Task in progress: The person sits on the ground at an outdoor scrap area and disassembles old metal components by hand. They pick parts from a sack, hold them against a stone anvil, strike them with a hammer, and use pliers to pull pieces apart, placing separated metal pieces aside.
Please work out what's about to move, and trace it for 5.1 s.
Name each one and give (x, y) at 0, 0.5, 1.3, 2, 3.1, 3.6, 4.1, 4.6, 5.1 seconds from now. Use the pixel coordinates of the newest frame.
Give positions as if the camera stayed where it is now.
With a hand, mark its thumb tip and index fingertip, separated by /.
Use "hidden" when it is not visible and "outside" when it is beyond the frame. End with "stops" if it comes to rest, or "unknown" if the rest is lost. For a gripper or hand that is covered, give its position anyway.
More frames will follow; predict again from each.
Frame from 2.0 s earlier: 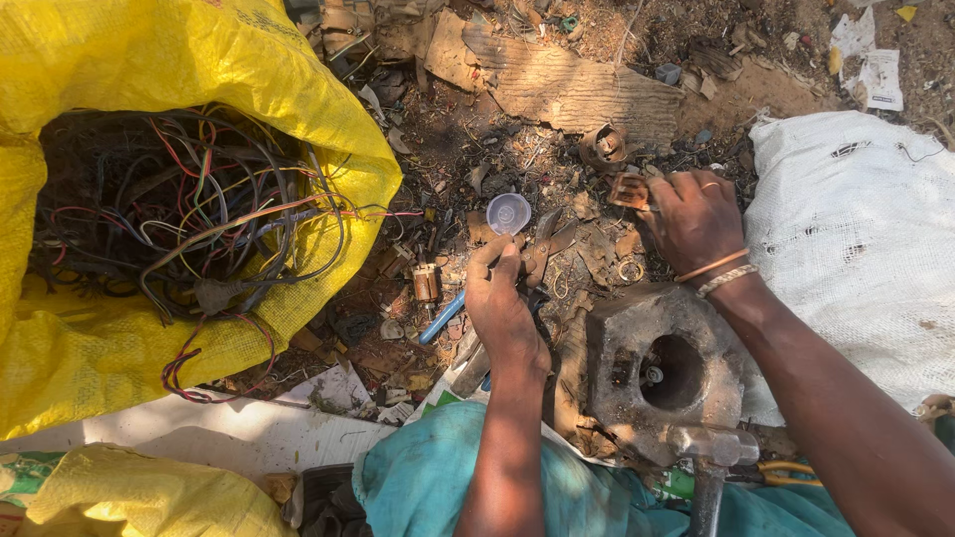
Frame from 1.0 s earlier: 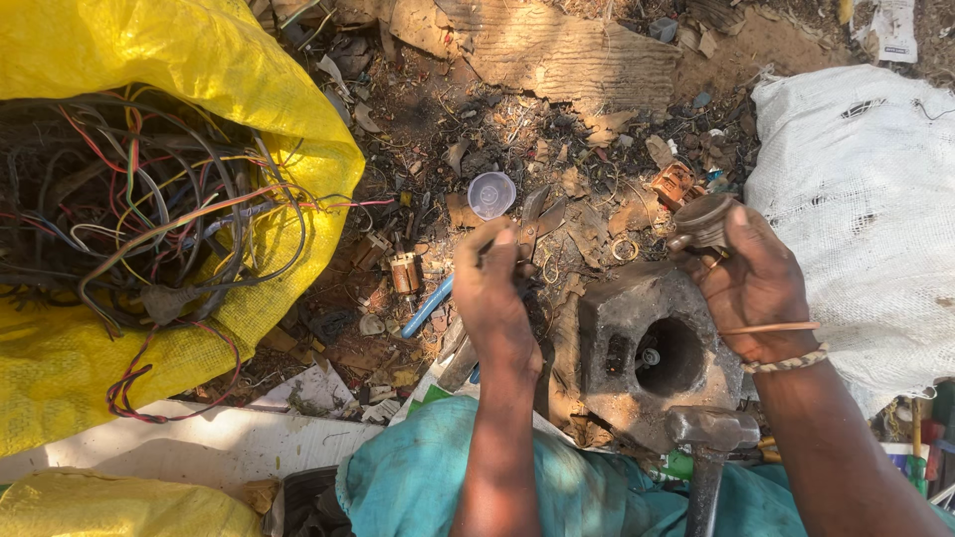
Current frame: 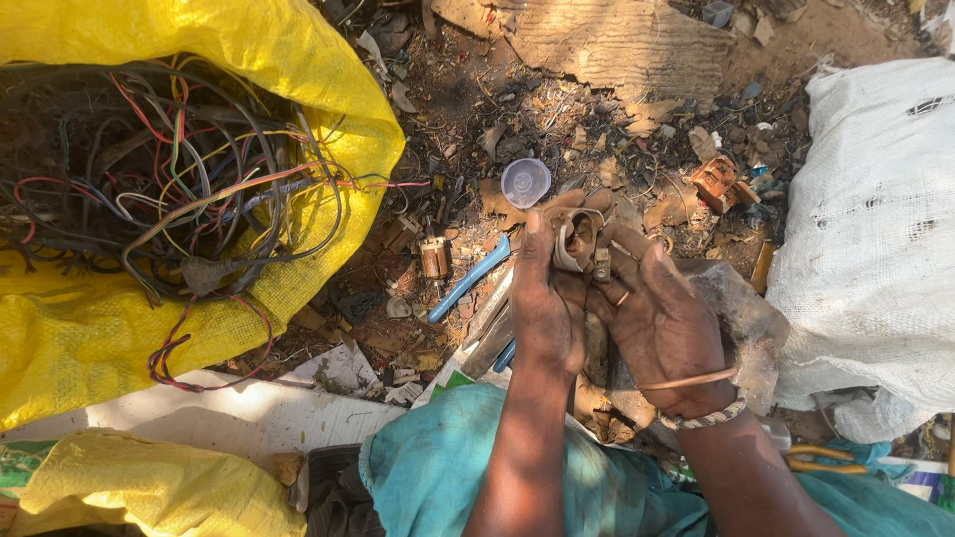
round metal housing: (575, 239) (525, 239) (514, 239) hidden (579, 250) stops
small metal switch component: (601, 264) (623, 276) (622, 284) (754, 415) (689, 449) (621, 470) (602, 453) (582, 425) (579, 392)
left hand: (526, 221)/(578, 199) (481, 230)/(519, 197) (542, 219)/(516, 200) (557, 249)/(559, 193) (679, 470)/(667, 438) (614, 493)/(601, 461) (595, 476)/(583, 446) (571, 444)/(564, 422) (570, 407)/(562, 387)
right hand: (661, 247)/(605, 229) (652, 267)/(616, 234) (642, 305)/(623, 248) (742, 451)/(780, 400) unknown

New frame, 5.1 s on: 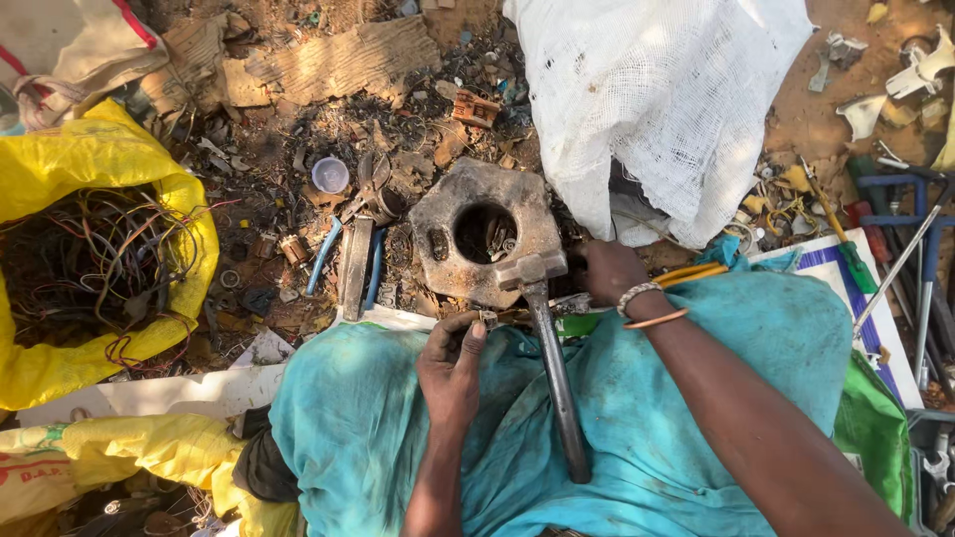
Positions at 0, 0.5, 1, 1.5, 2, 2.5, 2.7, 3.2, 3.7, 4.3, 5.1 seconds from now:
small metal switch component: (486, 316) (511, 319) (521, 304) (531, 281) (543, 256) (552, 313) (558, 318) (559, 320) (559, 324) (559, 332) (527, 337)
left hand: (479, 329)/(475, 318) (497, 322)/(500, 314) (514, 306)/(514, 304) (557, 263)/(550, 263) (539, 267)/(543, 248) (544, 329)/(545, 308) (545, 333)/(546, 310) (541, 336)/(542, 314) (547, 339)/(544, 316) (543, 341)/(537, 320) (524, 339)/(528, 321)
right hand: (571, 268)/(568, 254) (618, 266)/(606, 247) (623, 277)/(619, 262) unknown

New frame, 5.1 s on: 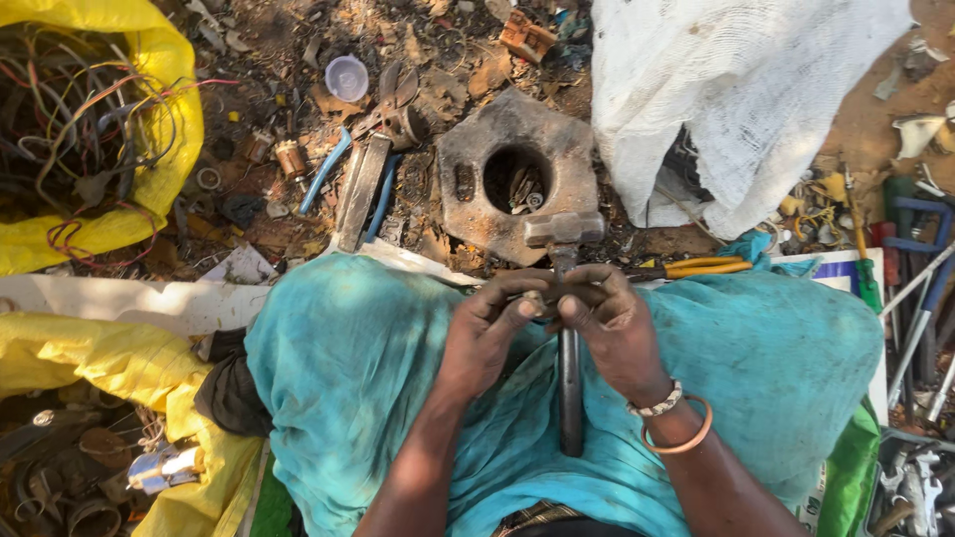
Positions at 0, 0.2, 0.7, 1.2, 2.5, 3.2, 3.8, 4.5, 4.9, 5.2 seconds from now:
small metal switch component: (534, 301) (502, 286) (501, 278) (503, 267) (574, 264) (562, 251) (561, 249) (551, 271) (540, 285) (547, 293)
yellow-handled pliers: (683, 268) (683, 268) (665, 259) (679, 230) (644, 315) (626, 308) (619, 314) (610, 326) (630, 342) (638, 332)
left hand: (531, 302)/(537, 285) (499, 290)/(495, 275) (506, 287)/(501, 269) (506, 279)/(501, 255) (578, 284)/(590, 240) (569, 275)/(565, 238) (570, 273)/(561, 235) (563, 294)/(550, 249) (544, 310)/(552, 263) (538, 316)/(566, 275)
right hand: (571, 299)/(575, 276) (643, 233)/(650, 226) (665, 264)/(659, 249) (639, 255)/(625, 232) (589, 323)/(600, 259) (595, 337)/(570, 311) (599, 343)/(559, 312) (588, 356)/(554, 321) (597, 334)/(601, 284) (608, 330)/(617, 279)

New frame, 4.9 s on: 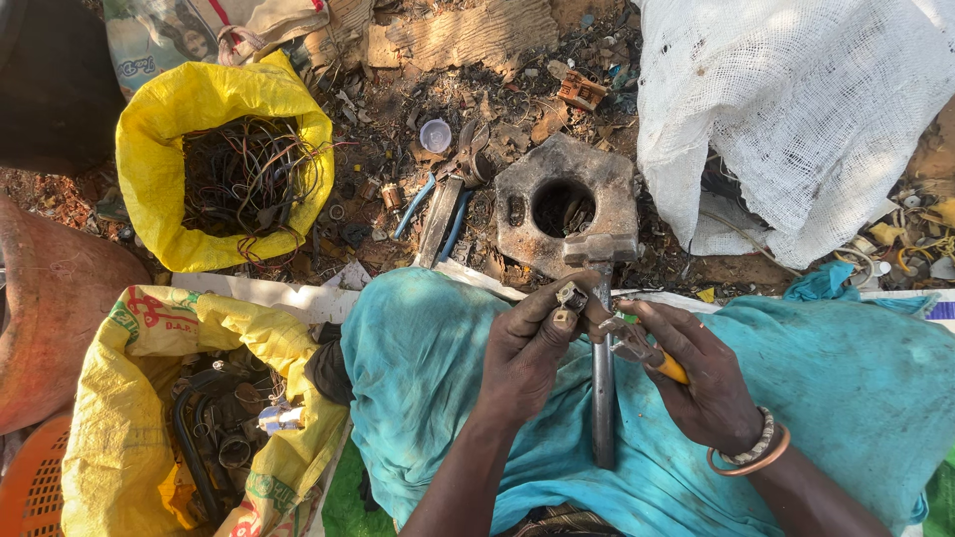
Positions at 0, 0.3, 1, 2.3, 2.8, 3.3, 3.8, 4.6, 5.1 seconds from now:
small metal switch component: (571, 297) (574, 302) (581, 302) (542, 238) (554, 248) (570, 239) (575, 244) stops
steel hammer: (601, 351) (601, 351) (601, 351) (601, 351) (616, 306) (549, 238) (557, 244) (575, 252) (585, 244)
yellow-handled pliers: (651, 352) (661, 344) (692, 300) (699, 259) stops
left hand: (572, 318)/(587, 280) (559, 320)/(596, 289) (569, 315)/(600, 278) (550, 241)/(537, 223) (564, 248)/(546, 234) (576, 247)/(551, 230) (581, 255)/(558, 235) stops
right hand: (644, 357)/(638, 302) (656, 354)/(652, 298) (678, 319)/(676, 279) (681, 299)/(682, 281) (631, 319)/(637, 271) (606, 293)/(613, 226) (616, 304)/(630, 236) (623, 302)/(627, 239) (636, 299)/(645, 238)

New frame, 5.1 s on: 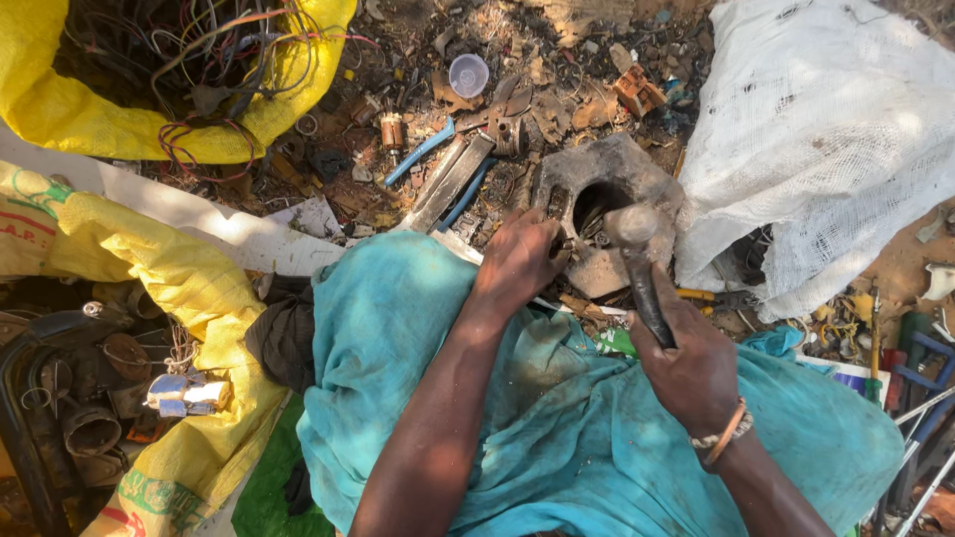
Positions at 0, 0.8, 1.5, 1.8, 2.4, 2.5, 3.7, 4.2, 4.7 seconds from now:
steel hammer: (640, 268) (617, 271) (616, 284) (655, 269) (606, 287) (617, 281) (649, 367) (655, 375) (655, 375)
yellow-handled pliers: (704, 300) (704, 300) (704, 300) (704, 300) (704, 300) (704, 300) (704, 300) (691, 304) (729, 334)
left hand: (564, 255)/(552, 236) (570, 262)/(559, 225) (566, 259)/(554, 239) (561, 263)/(552, 242) (558, 263)/(552, 247) (555, 250)/(558, 238) (542, 256)/(559, 236) (560, 244)/(565, 234) (550, 231)/(564, 222)
right hand: (629, 321)/(657, 265) (613, 318)/(635, 261) (605, 327)/(638, 269) (636, 329)/(679, 274) (608, 327)/(634, 272) (616, 330)/(632, 270) (621, 355)/(620, 320) (640, 303)/(670, 303) (733, 351)/(755, 323)

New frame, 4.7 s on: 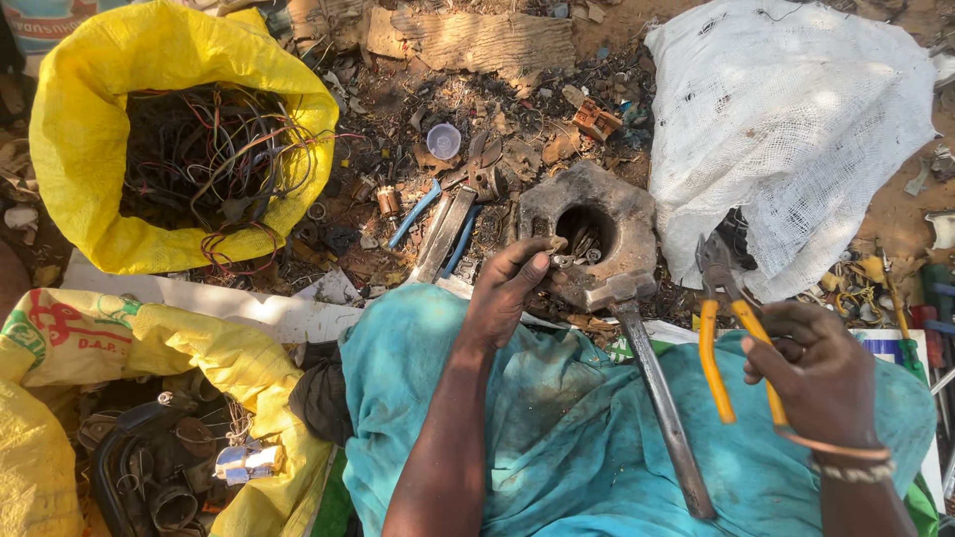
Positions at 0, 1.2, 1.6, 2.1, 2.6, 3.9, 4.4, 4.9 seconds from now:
small metal switch component: (560, 258) (605, 349) (609, 356) (606, 361) (602, 367) (648, 347) (656, 345) (665, 354)
yellow-handled pliers: (731, 321) (679, 454) (687, 456) (662, 452) (645, 439) (705, 296) stops
left hand: (544, 258)/(557, 247) (601, 348)/(617, 341) (610, 361)/(627, 347) (587, 397)/(599, 367) (558, 325)/(599, 351) (648, 357)/(643, 334) (656, 351)/(651, 351) (666, 360)/(668, 366)
right hand: (746, 337)/(764, 306) (683, 475)/(618, 446) (684, 475)/(621, 449) (648, 497)/(613, 457) (623, 461)/(630, 413) (672, 355)/(660, 326) (677, 365)/(684, 346) (684, 376)/(704, 365)

